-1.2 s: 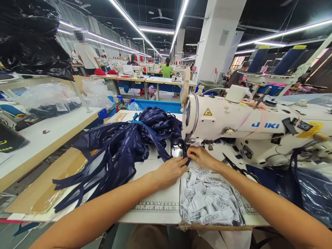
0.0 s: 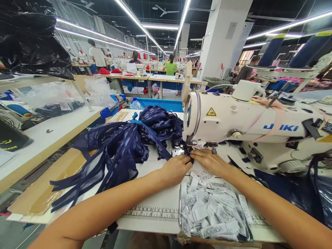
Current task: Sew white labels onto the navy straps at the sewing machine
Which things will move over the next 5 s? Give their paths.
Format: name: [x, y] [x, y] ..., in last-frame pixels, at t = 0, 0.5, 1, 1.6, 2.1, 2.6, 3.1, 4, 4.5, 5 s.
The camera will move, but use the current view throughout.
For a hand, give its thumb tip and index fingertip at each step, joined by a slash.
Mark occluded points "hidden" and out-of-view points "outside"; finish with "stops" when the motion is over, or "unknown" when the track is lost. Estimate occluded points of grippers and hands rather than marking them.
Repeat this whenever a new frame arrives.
navy garment strap: [190, 157] [190, 156] [190, 153] [186, 150] [187, 151] [187, 151] [187, 151] [187, 151] [185, 149] [182, 146]
left hand: [184, 169]/[190, 167] [184, 167]/[190, 164] [185, 164]/[190, 162] [177, 160]/[184, 158] [180, 165]/[186, 159] [183, 166]/[184, 163] [180, 165]/[184, 162] [178, 165]/[186, 160] [178, 157]/[185, 155] [176, 152]/[178, 149]

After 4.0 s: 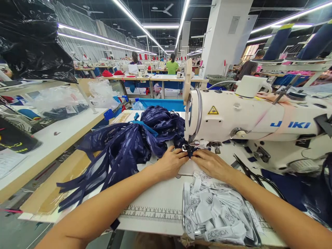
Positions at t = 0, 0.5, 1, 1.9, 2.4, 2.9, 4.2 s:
navy garment strap: [189, 151] [188, 149] [184, 146] [186, 144] stops
left hand: [181, 165]/[189, 160] [180, 157]/[188, 155] [179, 152]/[181, 149] [182, 148]/[183, 148] [182, 148]/[184, 146] [182, 148]/[185, 147] [181, 149]/[182, 149]
right hand: [198, 161]/[191, 161] [197, 156]/[192, 154] unknown

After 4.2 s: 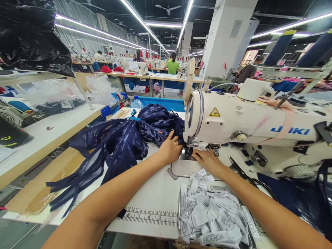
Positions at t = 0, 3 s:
long navy fabric strip: [323, 178] outside
right hand: [193, 154]/[191, 156] outside

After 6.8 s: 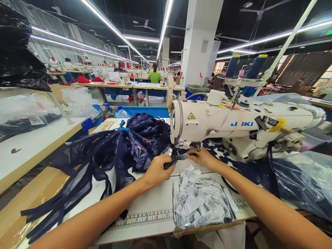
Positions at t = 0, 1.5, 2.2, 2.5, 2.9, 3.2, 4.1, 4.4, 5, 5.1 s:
navy garment strap: [172, 160] [179, 160] [180, 161] [180, 160] [180, 158] [179, 157] [176, 153] stops
left hand: [173, 166]/[167, 173] [176, 174]/[179, 172] [175, 172]/[179, 172] [177, 171]/[180, 169] [177, 170]/[180, 168] [176, 170]/[181, 166] [169, 162]/[175, 161] [170, 165]/[177, 161] [169, 168]/[176, 162] [169, 168]/[176, 162]
right hand: [188, 157]/[187, 158] [182, 158]/[183, 161] [184, 161]/[181, 164] [190, 159]/[179, 159] [191, 159]/[179, 158] [193, 159]/[179, 156] [183, 161]/[178, 159] stops

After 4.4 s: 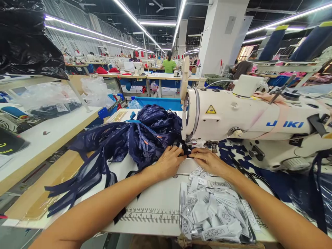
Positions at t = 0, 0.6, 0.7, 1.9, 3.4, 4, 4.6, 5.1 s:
navy garment strap: [186, 150] [187, 151] [186, 150] [179, 143] [180, 142] hidden hidden hidden
navy garment strap: hidden hidden hidden hidden hidden [149, 206] [180, 181] [193, 153]
left hand: [178, 161]/[187, 158] [177, 165]/[185, 159] [177, 164]/[185, 159] [176, 154]/[177, 150] [179, 155]/[182, 152] [151, 197]/[145, 198] [173, 174]/[177, 176] [188, 161]/[191, 166]

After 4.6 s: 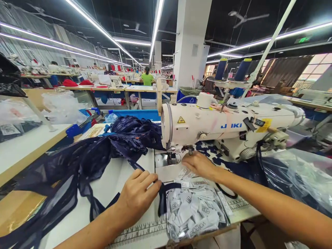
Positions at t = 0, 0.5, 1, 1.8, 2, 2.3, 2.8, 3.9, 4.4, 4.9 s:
navy garment strap: [163, 189] [175, 161] [173, 164] [172, 165] [172, 166] [172, 167] [172, 164] [170, 160] stops
left hand: [157, 183]/[160, 185] [172, 169]/[174, 173] [166, 182]/[172, 180] [165, 184]/[172, 181] [166, 184]/[172, 181] [167, 182]/[171, 181] [172, 177]/[173, 175] [165, 173]/[171, 171] [163, 170]/[170, 166] [162, 172]/[170, 168]
right hand: [182, 162]/[180, 166] [187, 154]/[185, 158] [181, 166]/[180, 165] [175, 165]/[176, 167] [176, 164]/[176, 167] [178, 169]/[174, 172] [184, 164]/[172, 164] [180, 164]/[173, 163] [178, 165]/[171, 165] [178, 167]/[172, 167]

